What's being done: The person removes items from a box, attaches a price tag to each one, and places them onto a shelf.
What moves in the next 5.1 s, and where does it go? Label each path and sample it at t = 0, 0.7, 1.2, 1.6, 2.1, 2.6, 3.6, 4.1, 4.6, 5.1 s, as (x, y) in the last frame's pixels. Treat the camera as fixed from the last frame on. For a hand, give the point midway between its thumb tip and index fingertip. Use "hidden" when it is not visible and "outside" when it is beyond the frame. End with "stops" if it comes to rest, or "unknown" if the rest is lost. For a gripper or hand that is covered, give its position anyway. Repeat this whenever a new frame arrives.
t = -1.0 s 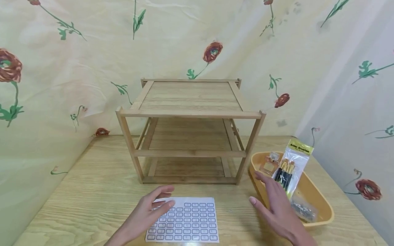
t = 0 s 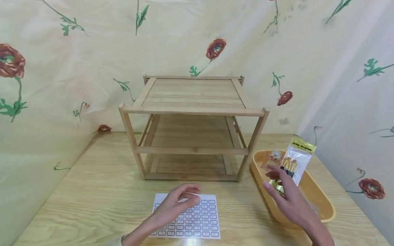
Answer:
left hand: (206, 193) (223, 188) (236, 190) (247, 191) (255, 193) (262, 195) (269, 193) (272, 192) (274, 192) (275, 193)
right hand: (272, 173) (283, 169) (293, 171) (297, 172) (301, 172) (303, 173) (306, 176) (302, 174) (300, 175) (298, 176)

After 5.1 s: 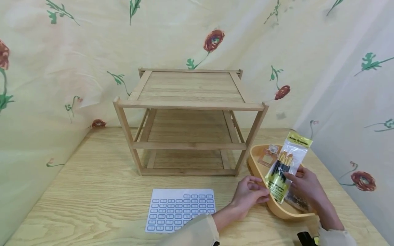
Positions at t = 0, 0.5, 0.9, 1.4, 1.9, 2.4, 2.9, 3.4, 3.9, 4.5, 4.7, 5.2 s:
pack of artist brushes: (286, 167) (286, 167) (287, 167) (290, 164) (291, 161) (297, 159) (298, 162) (295, 163) (282, 169) (274, 174) (271, 176) (264, 179)
left hand: (272, 187) (273, 187) (273, 187) (273, 187) (273, 186) (273, 186) (273, 186) (271, 187) (263, 185) (250, 177) (245, 174) (230, 171)
right hand: (294, 170) (295, 171) (298, 169) (301, 167) (302, 163) (308, 163) (309, 166) (306, 168) (293, 173) (285, 179) (283, 181) (277, 184)

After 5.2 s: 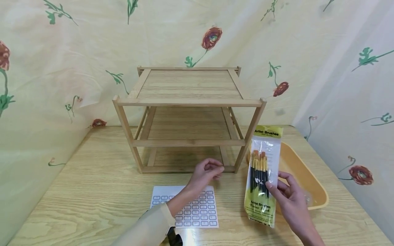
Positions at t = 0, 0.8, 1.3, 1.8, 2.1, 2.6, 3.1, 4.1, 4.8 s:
pack of artist brushes: (263, 175) (260, 182) (254, 186) (246, 190) (243, 192) (237, 193) (235, 195) (233, 197) (232, 200)
left hand: (229, 167) (210, 165) (200, 165) (192, 166) (189, 166) (183, 167) (179, 169) (175, 170) (172, 171)
right hand: (276, 179) (271, 188) (267, 191) (260, 193) (256, 193) (250, 194) (247, 196) (244, 198) (243, 202)

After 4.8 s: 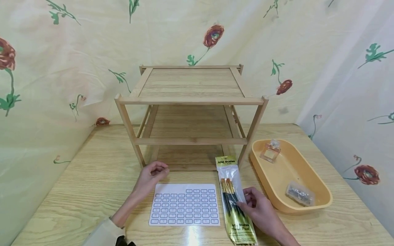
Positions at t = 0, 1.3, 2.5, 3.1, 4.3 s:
left hand: (174, 169) (171, 172) (167, 183) (167, 185) (165, 186)
right hand: (245, 201) (245, 196) (224, 187) (221, 187) (219, 188)

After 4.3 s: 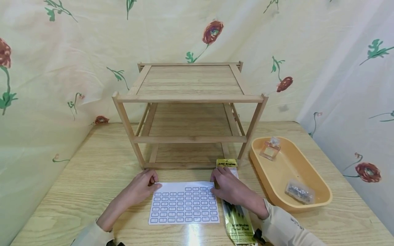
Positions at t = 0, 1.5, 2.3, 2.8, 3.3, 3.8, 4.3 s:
white sheet of price labels: (184, 202) (185, 199) (188, 196) (186, 196) stops
small price label sticker: (188, 189) (188, 184) (191, 182) (189, 183) stops
left hand: (165, 185) (166, 180) (169, 178) (182, 178) (187, 177) (195, 177) (195, 177)
right hand: (219, 187) (220, 179) (224, 177) (223, 177) (223, 177) (221, 177) (219, 173)

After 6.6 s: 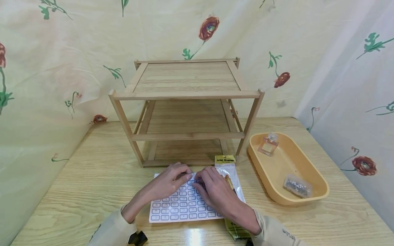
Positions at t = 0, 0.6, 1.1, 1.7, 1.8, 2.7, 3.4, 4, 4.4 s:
small price label sticker: (191, 182) (192, 182) (192, 183) (195, 182) (196, 182) (201, 181) stops
right hand: (202, 183) (202, 183) (201, 185) (205, 181) (206, 182) (212, 182) stops

